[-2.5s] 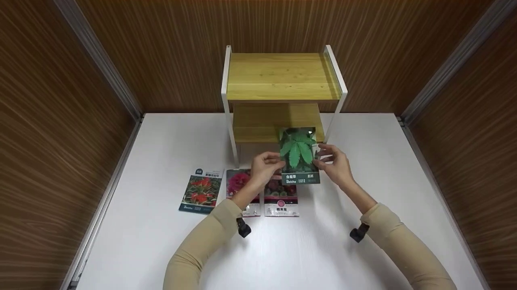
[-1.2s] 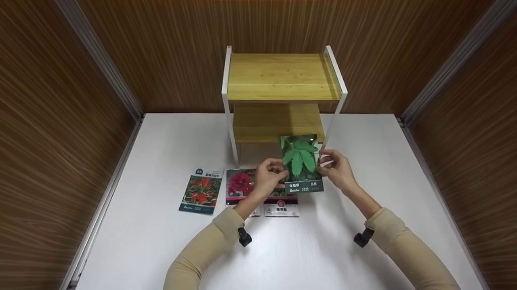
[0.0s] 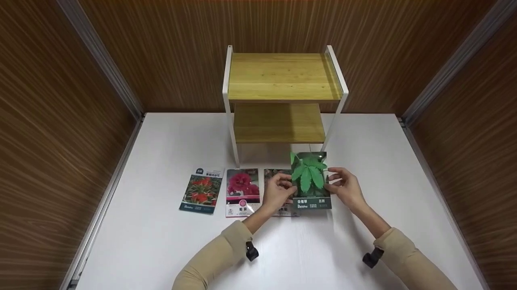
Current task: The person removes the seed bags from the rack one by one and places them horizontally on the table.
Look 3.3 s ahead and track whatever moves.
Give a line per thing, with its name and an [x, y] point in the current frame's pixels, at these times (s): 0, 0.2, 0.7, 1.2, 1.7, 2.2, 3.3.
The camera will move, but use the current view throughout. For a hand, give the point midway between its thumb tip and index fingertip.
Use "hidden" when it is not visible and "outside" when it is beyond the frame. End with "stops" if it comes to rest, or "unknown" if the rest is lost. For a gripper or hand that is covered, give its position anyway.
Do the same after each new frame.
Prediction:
green seed packet with leaf picture: [311, 180] [313, 182] [317, 186] [320, 189] [320, 190] stops
left hand: [299, 181] [302, 183] [306, 187] [309, 189] stops
right hand: [331, 176] [333, 178] [337, 182] [339, 184] [340, 186] stops

